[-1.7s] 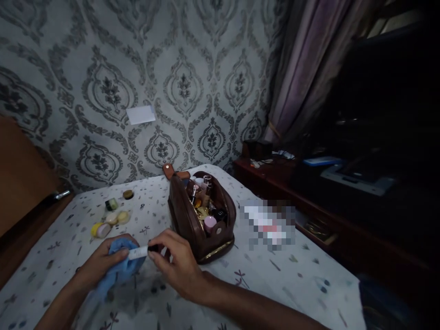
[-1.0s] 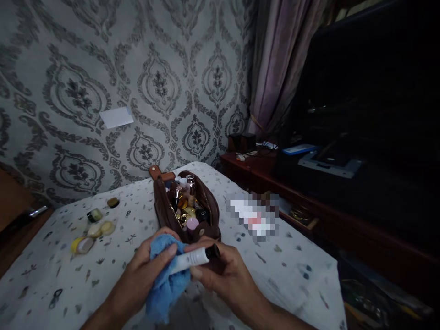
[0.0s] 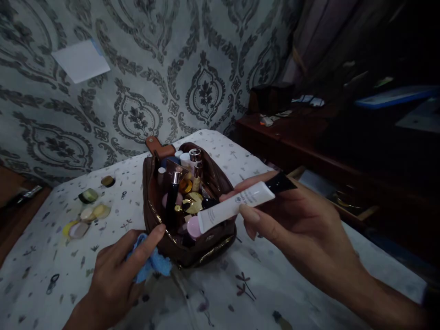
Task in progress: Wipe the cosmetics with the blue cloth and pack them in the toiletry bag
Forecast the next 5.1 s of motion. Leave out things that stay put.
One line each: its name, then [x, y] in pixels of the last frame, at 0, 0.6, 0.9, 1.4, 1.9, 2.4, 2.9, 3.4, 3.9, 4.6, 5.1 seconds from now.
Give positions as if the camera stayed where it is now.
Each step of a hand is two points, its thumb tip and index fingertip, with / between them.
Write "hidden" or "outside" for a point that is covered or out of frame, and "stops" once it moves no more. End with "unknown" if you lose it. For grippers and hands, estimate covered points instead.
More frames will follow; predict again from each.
blue cloth: [150, 260] [152, 261] [151, 261] [152, 261] [149, 265] [153, 267] [155, 267] [157, 267] stops
white tube with black cap: [242, 202] [189, 197] [181, 197] [173, 209] [165, 213] stops
slim dark bottle with silver cap: [173, 194] [173, 194] [173, 194] [173, 194] [173, 194] [160, 182] hidden hidden hidden hidden hidden
left hand: [134, 252]/[159, 225] [143, 259]/[155, 228] [145, 259]/[155, 227] [150, 269]/[154, 227] [136, 259]/[154, 226] [135, 261]/[150, 227] [135, 260]/[151, 227] [142, 256]/[157, 226] [139, 260]/[156, 228] [140, 259]/[155, 228] [142, 257]/[157, 227]
right hand: [237, 204]/[236, 197] [184, 202]/[180, 201] [180, 203]/[172, 189] [176, 215]/[168, 213] [178, 178]/[172, 179] [166, 174]/[160, 174] [152, 192]/[158, 184] [163, 187]/[163, 184] [166, 179]/[160, 176] [167, 194]/[164, 192] [162, 191]/[164, 193]

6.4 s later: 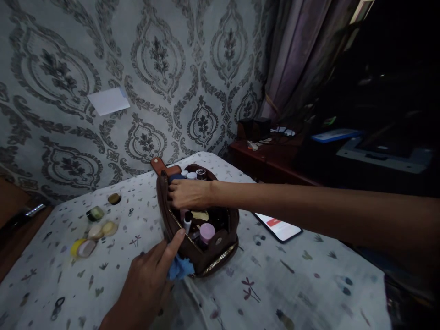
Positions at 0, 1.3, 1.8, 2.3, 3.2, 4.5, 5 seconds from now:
blue cloth: [179, 268] [177, 264] [177, 256] [159, 210] [160, 218] [166, 227] [167, 225]
slim dark bottle with silver cap: hidden [188, 196] [182, 186] [190, 185] [196, 198] [193, 212] [190, 220]
left hand: [158, 266]/[180, 231] [166, 261]/[180, 229] [163, 252]/[178, 228] [173, 194]/[168, 197] [174, 200]/[174, 206] [188, 219]/[182, 212] [191, 213]/[188, 210]
right hand: [176, 203]/[176, 204] [187, 198]/[186, 195] [180, 187]/[180, 187] [187, 185]/[188, 186] [193, 196]/[194, 196] [191, 212]/[186, 209] [195, 222]/[191, 221]

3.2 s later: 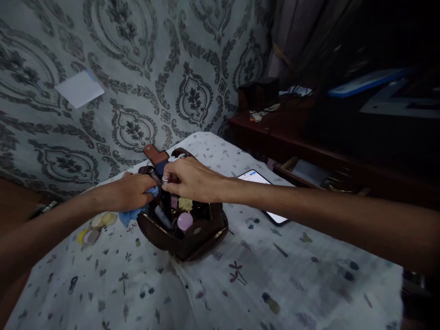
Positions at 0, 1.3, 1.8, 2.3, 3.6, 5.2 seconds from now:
blue cloth: [134, 211] [136, 221] [133, 220] [130, 214] [127, 215] [142, 229]
slim dark bottle with silver cap: [165, 188] [165, 204] [161, 212] [161, 226] stops
left hand: [149, 192]/[152, 197] [161, 211]/[156, 203] [158, 205]/[159, 201] [147, 185]/[152, 186] [136, 183]/[143, 184] [134, 198]/[132, 183]
right hand: [166, 186]/[168, 186] [166, 202]/[162, 199] [170, 212]/[168, 211] [185, 189]/[173, 186] [147, 172]/[142, 165] [157, 171]/[150, 172]

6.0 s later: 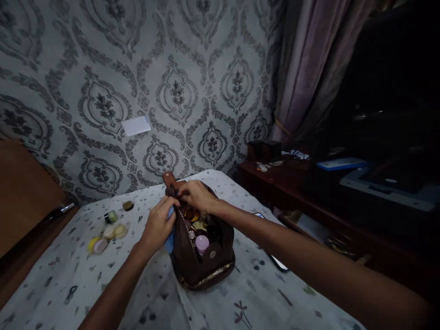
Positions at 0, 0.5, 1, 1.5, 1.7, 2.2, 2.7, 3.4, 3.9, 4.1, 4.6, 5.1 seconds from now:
blue cloth: [169, 237] [164, 265] [151, 273] [119, 263] [112, 245] [114, 232] [122, 236] [131, 250] [113, 289] [113, 295] [97, 285] [103, 318]
green jar with dark lid: [111, 216] [111, 216] [111, 216] [111, 216] [114, 216] [121, 214] [127, 221] [139, 234] [131, 272] [133, 272] [124, 283] [116, 304]
brown leather toiletry bag: [202, 238] [195, 231] stops
left hand: [172, 211]/[179, 207] [168, 240]/[171, 235] [155, 249]/[159, 245] [121, 234]/[124, 226] [114, 221]/[110, 215] [120, 214]/[118, 210] [134, 213]/[132, 208] [141, 228]/[142, 225] [111, 256]/[123, 251] [119, 291]/[122, 258] [92, 281]/[103, 262] [105, 299]/[119, 288]
right hand: [182, 197]/[175, 198] [190, 191]/[184, 191] [175, 230]/[165, 230] [130, 290]/[126, 294] [119, 284]/[119, 284] [123, 285]/[126, 282] [123, 285]/[127, 282] [135, 269]/[137, 264] [131, 289]/[129, 261] [130, 287]/[131, 264] [115, 299]/[128, 274] outside/[115, 299]

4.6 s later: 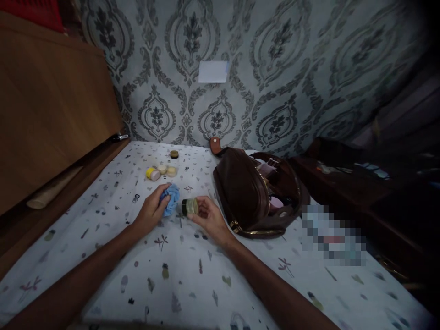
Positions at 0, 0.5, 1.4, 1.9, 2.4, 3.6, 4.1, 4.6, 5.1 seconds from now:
blue cloth: [170, 200] [178, 223] [174, 223] [173, 222] [179, 209] [181, 217] [179, 218] [180, 220] [175, 216]
green jar with dark lid: [190, 207] [186, 219] [190, 208] [188, 211] [191, 211] [190, 213] [190, 210] [193, 211] [191, 207]
left hand: [170, 195]/[173, 186] [183, 211]/[187, 209] [181, 206]/[185, 193] [188, 221]/[184, 201] [183, 214]/[184, 189] [190, 227]/[188, 204] [188, 222]/[187, 203] [189, 225]/[190, 204] [185, 215]/[185, 198]
right hand: [187, 214]/[193, 203] [178, 231]/[185, 215] [190, 212]/[189, 205] [188, 217]/[190, 206] [194, 207]/[190, 211] [194, 208]/[190, 204] [192, 211]/[188, 212] [194, 212]/[189, 202] [195, 215]/[193, 192]

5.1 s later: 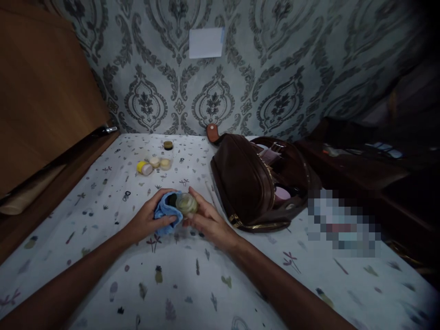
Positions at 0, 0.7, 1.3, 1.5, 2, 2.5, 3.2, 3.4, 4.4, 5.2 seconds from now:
left hand: [177, 214]/[177, 194] [178, 219]/[180, 196] [179, 221]/[182, 195] [178, 218]/[179, 194] [178, 221]/[179, 195] [179, 222]/[176, 200] [169, 214]/[175, 207] [167, 207]/[172, 204] [179, 216]/[182, 197] [177, 219]/[182, 196]
right hand: [187, 214]/[187, 186] [186, 223]/[185, 203] [188, 205]/[186, 204] [185, 210]/[186, 204] [188, 207]/[184, 208] [189, 204]/[183, 215] [188, 208]/[184, 207] [190, 204]/[184, 204] [187, 207]/[179, 208] [190, 210]/[179, 208]

